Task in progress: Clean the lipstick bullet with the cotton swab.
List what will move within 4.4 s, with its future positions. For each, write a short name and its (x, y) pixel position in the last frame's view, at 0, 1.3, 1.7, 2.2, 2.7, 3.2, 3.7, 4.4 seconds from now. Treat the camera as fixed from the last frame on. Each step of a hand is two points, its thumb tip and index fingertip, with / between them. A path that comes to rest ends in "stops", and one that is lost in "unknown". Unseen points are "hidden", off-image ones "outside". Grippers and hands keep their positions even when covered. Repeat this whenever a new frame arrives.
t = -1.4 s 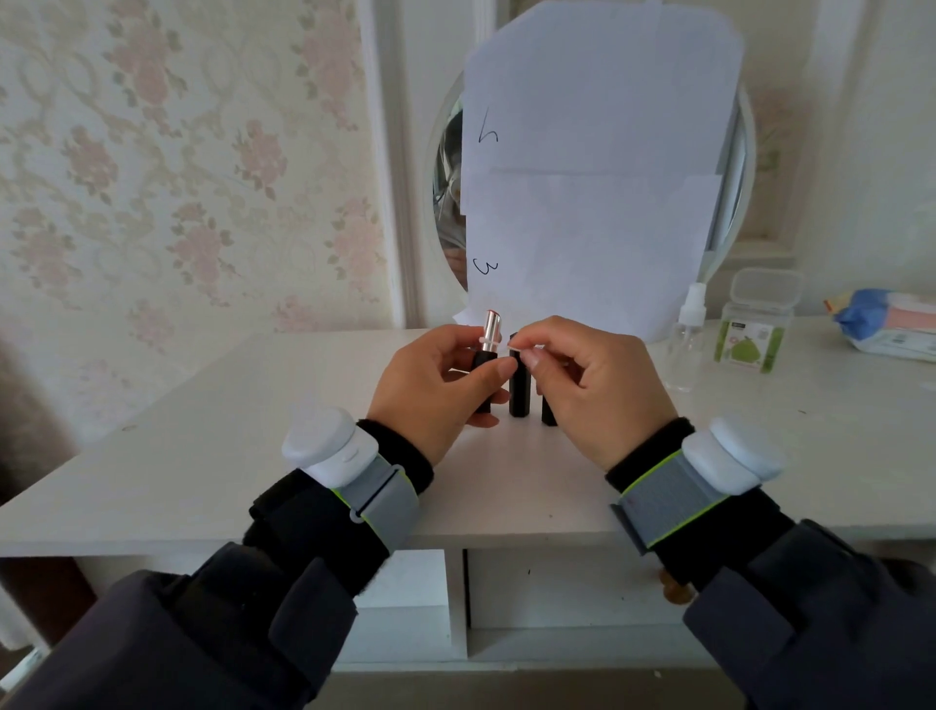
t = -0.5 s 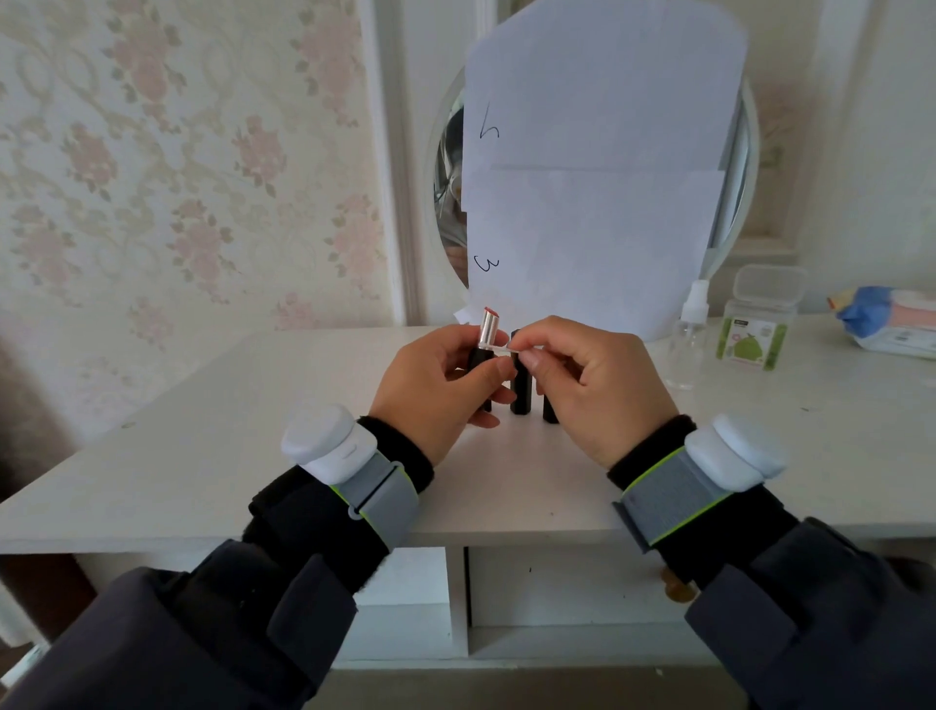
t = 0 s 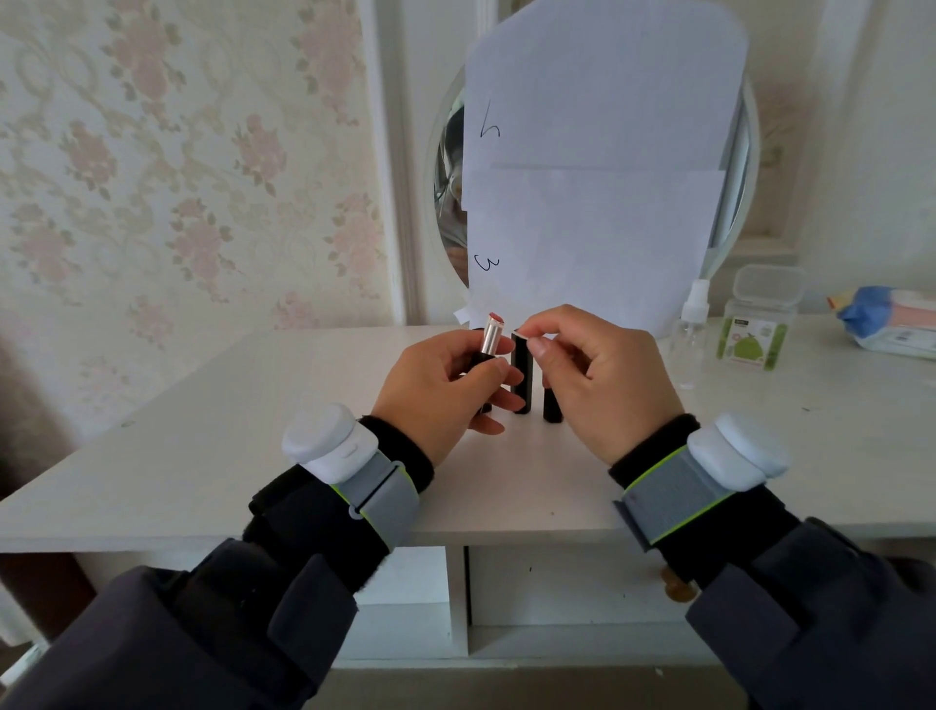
cotton swab: (522, 335) (510, 344) (508, 346) (519, 338) (514, 356) (525, 336) stops
left hand: (500, 361)/(513, 346) (505, 362)/(515, 359) (491, 368)/(510, 360) (497, 351)/(495, 347) (492, 344)/(510, 339) (485, 343)/(510, 346) (504, 349)/(509, 352) (494, 344)/(514, 339)
right hand: (536, 335)/(522, 339) (530, 348)/(517, 350) (528, 347)/(514, 350) (536, 341)/(524, 343) (525, 356)/(510, 359) (544, 336)/(533, 339) (532, 342)/(525, 345) (534, 340)/(526, 346)

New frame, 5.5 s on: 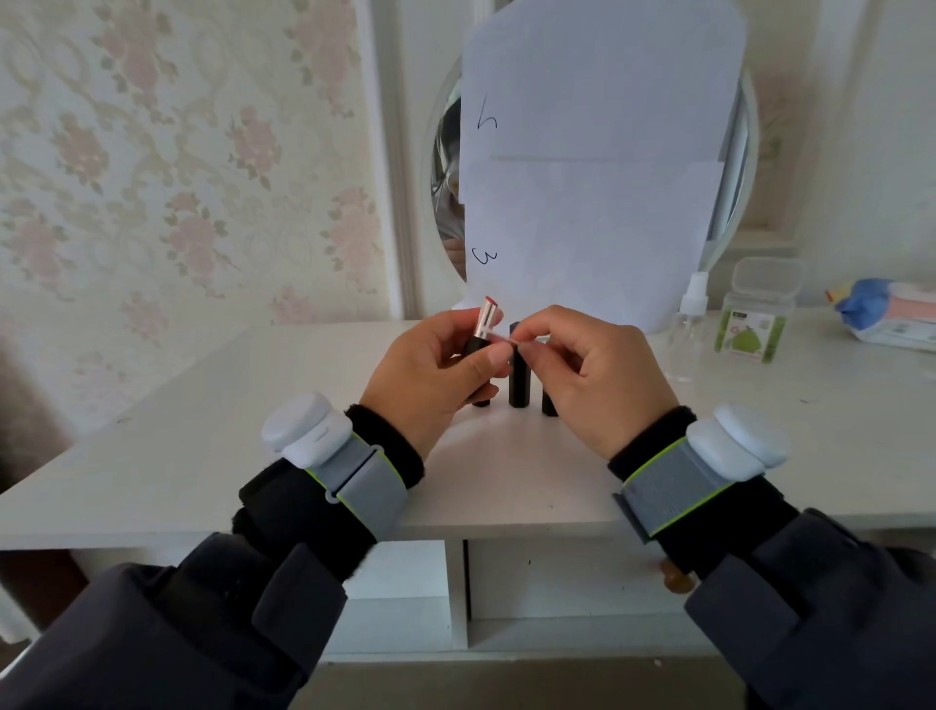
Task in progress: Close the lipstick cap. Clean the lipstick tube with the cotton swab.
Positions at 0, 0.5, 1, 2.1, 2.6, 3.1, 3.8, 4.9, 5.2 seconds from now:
red lipstick in black and silver tube: (478, 344) (476, 348) (353, 338) hidden (369, 347) stops
cotton swab: (507, 340) (510, 333) (515, 342) (496, 376) (492, 386) (491, 389) (491, 380) (488, 369) (490, 370)
black lipstick cap: hidden hidden (435, 406) (435, 406) (432, 395) (434, 406) (437, 377) (453, 376) (454, 370)
left hand: (501, 344)/(504, 318) (491, 345)/(506, 331) (374, 330)/(366, 319) (430, 358)/(438, 334) (441, 402)/(460, 373) (439, 401)/(454, 386) (446, 376)/(452, 362) (454, 383)/(479, 357) (454, 392)/(467, 350)
right hand: (523, 343)/(516, 347) (527, 337)/(517, 341) (530, 347)/(525, 354) (512, 380)/(508, 385) (507, 387)/(508, 394) (508, 392)/(508, 400) (513, 386)/(508, 389) (497, 367)/(513, 374) (505, 367)/(499, 372)

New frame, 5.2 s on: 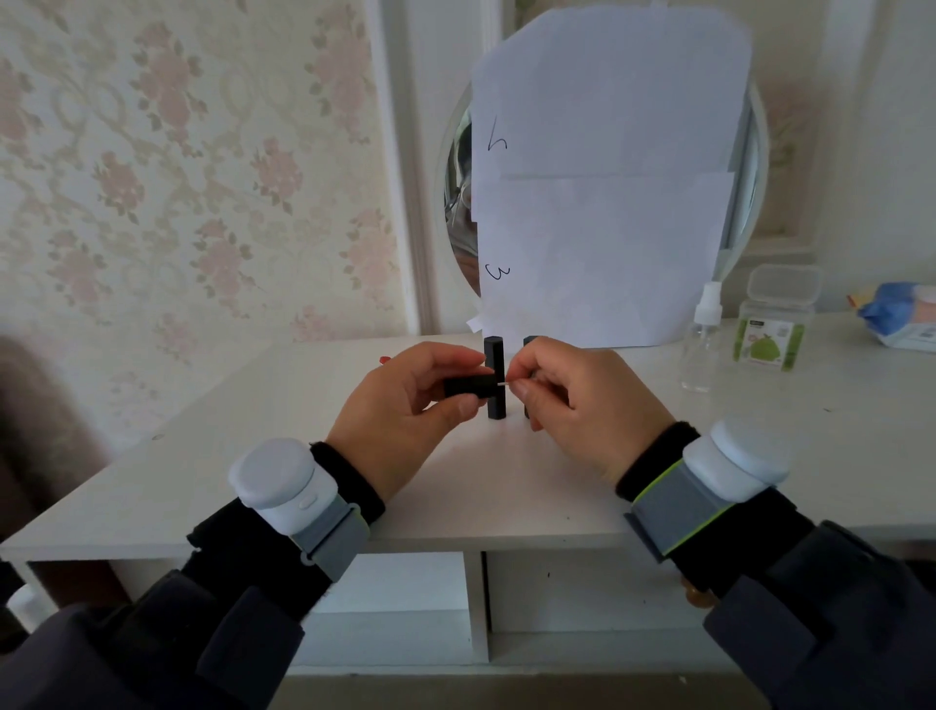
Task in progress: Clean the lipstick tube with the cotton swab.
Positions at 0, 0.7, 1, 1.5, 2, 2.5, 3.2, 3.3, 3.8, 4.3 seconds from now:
cotton swab: (505, 384) (512, 370) (503, 389) (503, 385) (508, 366) (507, 380) (499, 402) (500, 400) (508, 383) (507, 386)
left hand: (470, 406)/(482, 365) (473, 405)/(482, 380) (472, 407)/(476, 372) (464, 386)/(484, 381) (443, 344)/(464, 409) (469, 362)/(470, 411) (470, 401)/(465, 377) (468, 395)/(461, 374) (474, 408)/(469, 383) (474, 405)/(470, 383)
right hand: (519, 381)/(514, 386) (531, 363)/(526, 381) (511, 384)/(517, 398) (514, 380)/(509, 396) (531, 363)/(524, 385) (522, 372)/(514, 391) (502, 399)/(501, 413) (499, 403)/(504, 411) (521, 375)/(515, 397) (515, 381)/(510, 398)

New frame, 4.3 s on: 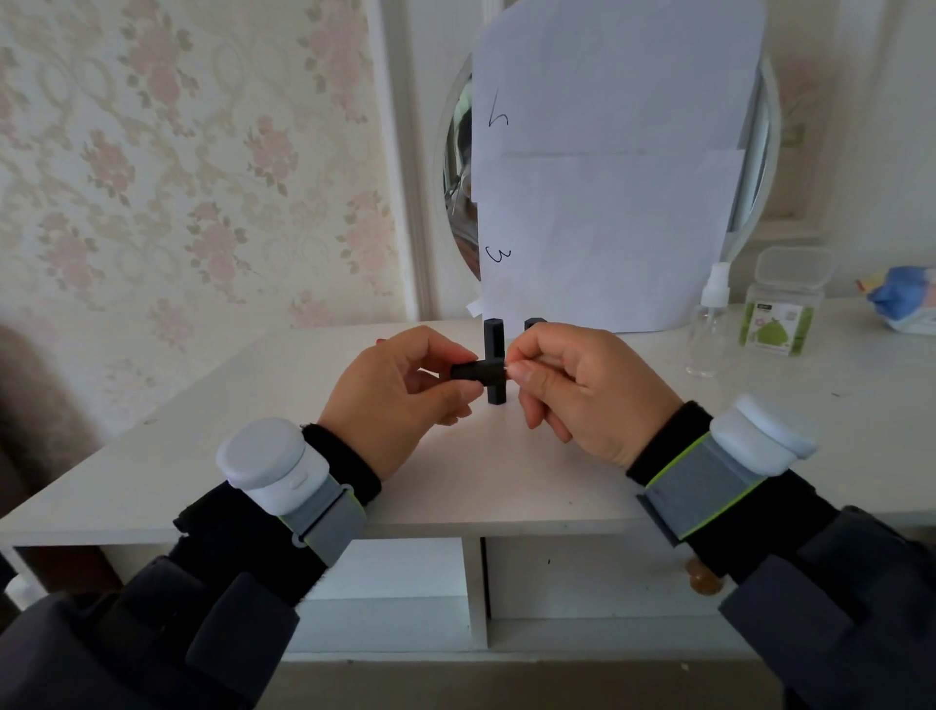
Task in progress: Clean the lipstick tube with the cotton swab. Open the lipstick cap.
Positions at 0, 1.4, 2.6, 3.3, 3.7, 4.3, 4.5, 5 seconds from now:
cotton swab: (507, 367) (503, 382) (510, 353) (510, 357) (503, 380) (531, 376) (544, 366) (562, 325)
black lipstick cap: (478, 372) (482, 377) (469, 358) (325, 321) (340, 371) (356, 387) stops
left hand: (474, 387)/(470, 365) (469, 346)/(462, 383) (449, 363)/(459, 345) (290, 294)/(314, 275) (333, 339)/(332, 329) (359, 354)/(353, 351) (341, 328)/(332, 335) (377, 310)/(384, 305)
right hand: (516, 363)/(511, 380) (506, 381)/(500, 390) (529, 351)/(526, 368) (536, 360)/(525, 373) (534, 370)/(511, 381) (517, 343)/(523, 380) (533, 320)/(540, 371) (569, 292)/(567, 350)

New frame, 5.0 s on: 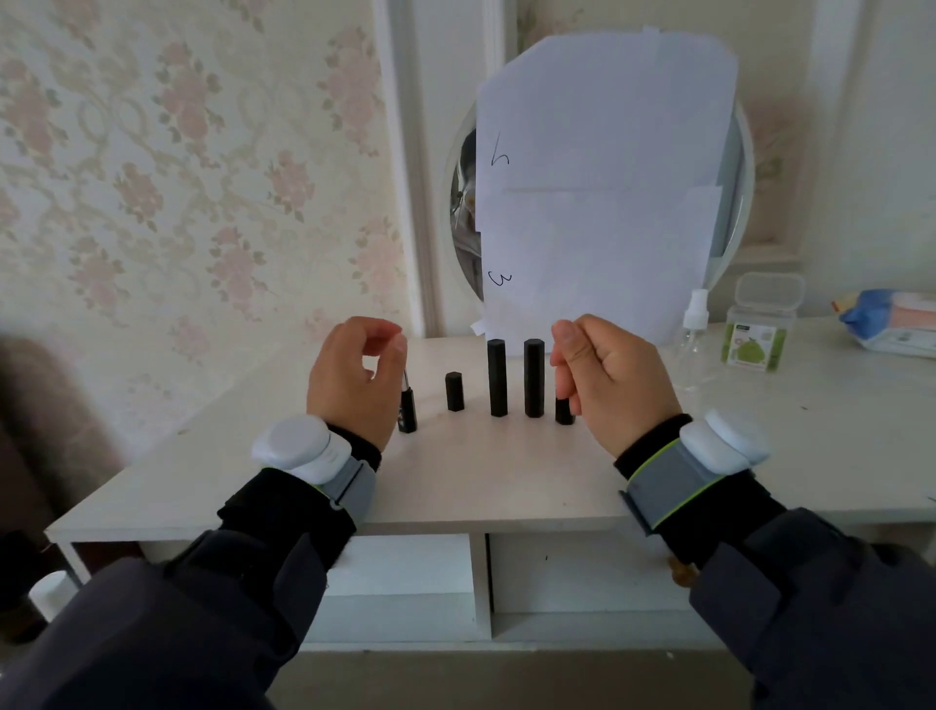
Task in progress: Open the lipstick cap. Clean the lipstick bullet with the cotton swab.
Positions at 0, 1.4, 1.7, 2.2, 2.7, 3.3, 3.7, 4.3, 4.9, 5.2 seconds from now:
cotton swab: (556, 347) (585, 354) (583, 355) (567, 366) (551, 378) (550, 381) (549, 383) (555, 381) (555, 379) (543, 395)
red lipstick in black and silver tube: (497, 362) (497, 362) (498, 360) (490, 348) (500, 350) (476, 340) (476, 344) (480, 341) (490, 355) (484, 358)
black lipstick cap: (499, 401) hidden hidden (508, 392) (533, 381) (531, 382) (530, 383) (546, 369) (537, 377) (518, 405)
left hand: (393, 333)/(399, 328) (517, 370)/(486, 314) (513, 370)/(491, 327) (500, 349)/(488, 328) (512, 346)/(496, 342) (477, 322)/(461, 324) (469, 319)/(458, 325) (488, 323)/(470, 327) (494, 360)/(474, 335) (503, 365)/(496, 329)
right hand: (561, 319)/(561, 368) (571, 362)/(563, 320) (574, 361)/(562, 323) (545, 367)/(528, 360) (498, 383)/(519, 363) (516, 383)/(532, 381) (516, 386)/(528, 388) (527, 371)/(543, 379) (514, 378)/(532, 389) (498, 405)/(512, 405)

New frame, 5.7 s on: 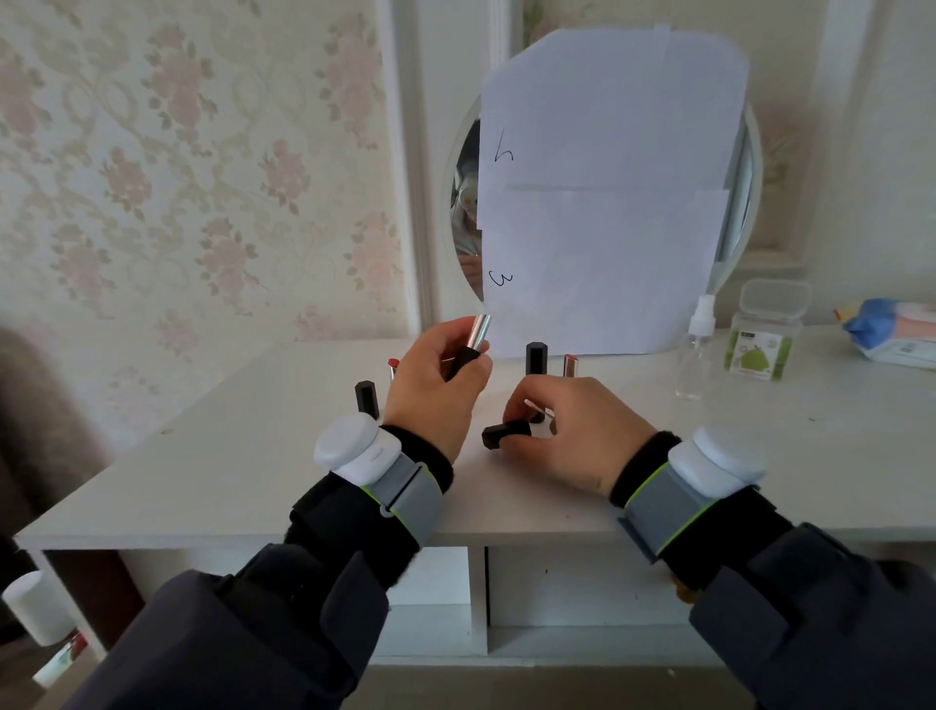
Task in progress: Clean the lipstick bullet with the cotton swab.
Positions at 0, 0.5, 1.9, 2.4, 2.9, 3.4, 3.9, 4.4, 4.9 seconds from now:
cotton swab: (540, 408) (531, 421) (550, 383) (540, 387) (531, 392) (520, 397) hidden hidden hidden
red lipstick in black and silver tube: (467, 356) (467, 345) (465, 364) (484, 371) (493, 372) (496, 370) (495, 372) (498, 365) (499, 361)
left hand: (486, 355)/(487, 319) (481, 329)/(482, 333) (472, 333)/(479, 337) (485, 334)/(491, 339) (490, 344)/(514, 347) (492, 342)/(513, 332) (495, 339)/(515, 338) (486, 338)/(514, 325) (491, 340)/(502, 334)
right hand: (499, 430)/(506, 419) (503, 419)/(491, 417) (510, 372)/(529, 399) (463, 393)/(484, 384) (481, 392)/(497, 400) (479, 387)/(496, 411) (468, 390)/(489, 384) (488, 381)/(485, 397) (487, 376)/(483, 397)

